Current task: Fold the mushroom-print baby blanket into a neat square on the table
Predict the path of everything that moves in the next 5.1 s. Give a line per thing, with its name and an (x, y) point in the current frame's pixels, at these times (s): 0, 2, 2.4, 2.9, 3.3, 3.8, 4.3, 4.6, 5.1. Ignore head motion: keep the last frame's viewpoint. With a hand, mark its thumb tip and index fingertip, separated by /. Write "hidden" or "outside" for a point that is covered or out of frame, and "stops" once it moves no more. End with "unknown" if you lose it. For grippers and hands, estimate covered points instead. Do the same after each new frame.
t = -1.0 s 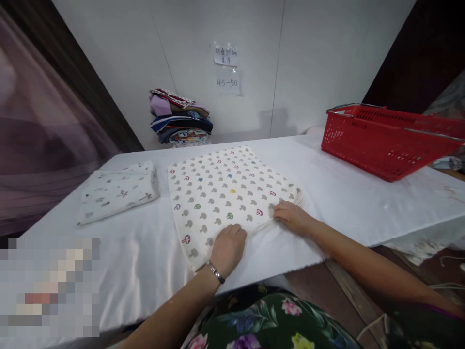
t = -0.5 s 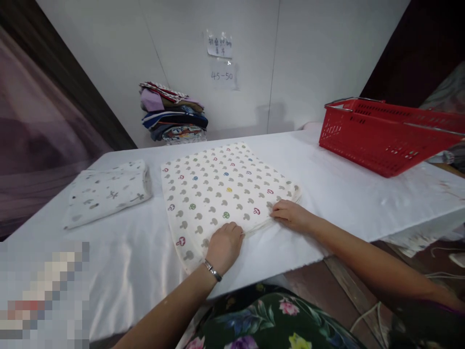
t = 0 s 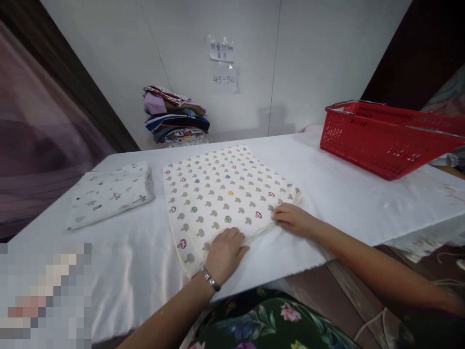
mushroom-print baby blanket: (226, 194) (229, 205) (230, 202) (232, 200) (230, 201) (226, 202) (228, 198) (227, 200) (232, 201)
left hand: (245, 245)/(243, 243) (166, 240)/(169, 230) (170, 226)/(173, 213) (176, 216)/(171, 212) (172, 217)/(167, 208) (172, 212)/(168, 207) (173, 208)/(169, 204) (168, 209)/(160, 206) (169, 215)/(165, 207)
right hand: (279, 222)/(273, 222) (286, 204)/(282, 199) (185, 221)/(186, 218) (190, 218)/(185, 217) (176, 226)/(175, 223) (258, 165)/(258, 170) (261, 166)/(264, 167) (264, 165)/(267, 166) (260, 166)/(263, 167)

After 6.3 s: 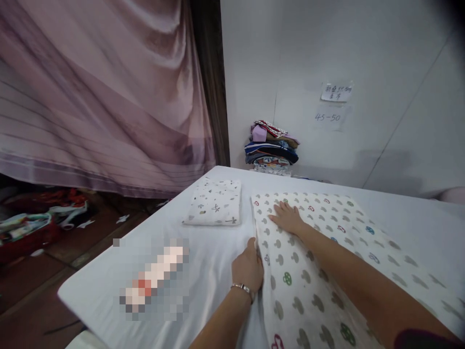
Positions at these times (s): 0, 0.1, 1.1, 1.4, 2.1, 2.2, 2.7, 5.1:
mushroom-print baby blanket: (334, 257) (336, 256) (346, 279) (354, 285) (341, 276) (342, 276) (347, 282) (367, 303)
right hand: (269, 216)/(273, 206) (263, 219)/(266, 207) (271, 274)/(265, 252) (290, 339)/(277, 291) outside outside outside outside

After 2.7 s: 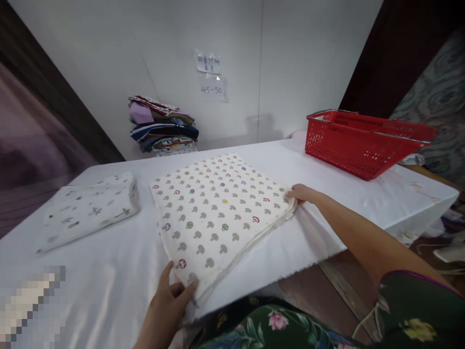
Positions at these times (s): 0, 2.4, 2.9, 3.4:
mushroom-print baby blanket: (217, 207) (219, 210) (215, 210) (208, 213)
left hand: (196, 276)/(173, 261) (147, 241)/(150, 237) (164, 220)/(163, 229) unknown
right hand: (284, 196)/(289, 194) (213, 291)/(200, 275) (198, 300)/(181, 299) (198, 308)/(181, 311)

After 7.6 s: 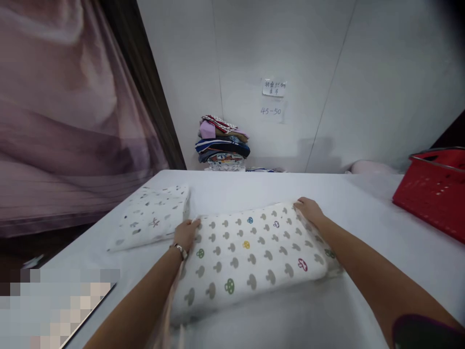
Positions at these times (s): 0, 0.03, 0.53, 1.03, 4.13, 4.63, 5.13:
mushroom-print baby blanket: (251, 254) (250, 255) (251, 255) (253, 253) (261, 253) (265, 250) (271, 230)
left hand: (198, 219)/(197, 225) (199, 219)/(197, 227) (202, 222)/(195, 221) (204, 236)/(196, 238) (197, 230)/(192, 239) (203, 218)/(198, 224) (203, 224)/(202, 232)
right hand: (297, 203)/(297, 203) (296, 203)/(297, 204) (294, 204)/(299, 206) (312, 222)/(317, 225) (310, 220)/(314, 217) (313, 208)/(316, 206) (320, 218)/(328, 211)

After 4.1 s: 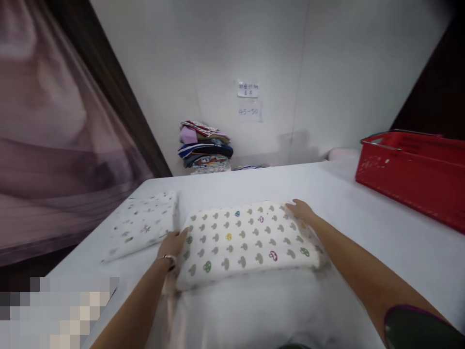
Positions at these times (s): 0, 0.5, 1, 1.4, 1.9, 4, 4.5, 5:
mushroom-print baby blanket: (247, 240) (250, 236) (255, 220) (253, 220) (254, 222) (281, 244) (289, 239) (291, 240)
left hand: (187, 230)/(184, 239) (191, 218)/(187, 225) (192, 223)/(192, 232) (190, 248)/(186, 244) (186, 251)/(184, 248) (240, 282)/(237, 284) (221, 253)/(219, 247) (224, 233)/(227, 238)
right hand: (287, 206)/(291, 202) (287, 194)/(290, 193) (295, 202)/(302, 196) (309, 222)/(317, 214) (313, 230)/(316, 223) unknown

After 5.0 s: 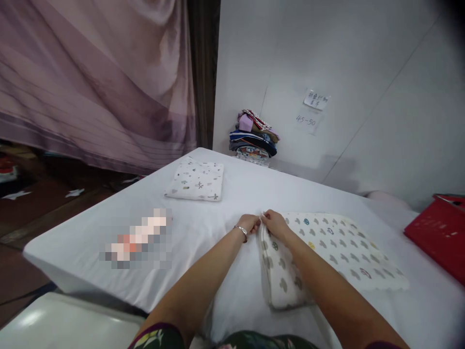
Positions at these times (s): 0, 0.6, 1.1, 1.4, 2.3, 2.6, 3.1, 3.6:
left hand: (261, 216)/(261, 222) (260, 210)/(261, 211) (262, 206)/(261, 206) (258, 207)/(258, 207) (253, 210)/(253, 210) (254, 229)/(254, 231) (256, 235)/(257, 238) (257, 237)/(260, 240)
right hand: (262, 217)/(264, 219) (263, 214)/(263, 217) (260, 212)/(258, 212) (260, 222)/(255, 217) (265, 280)/(262, 254) (263, 242)/(266, 236) (270, 236)/(269, 238) (261, 242)/(264, 239)

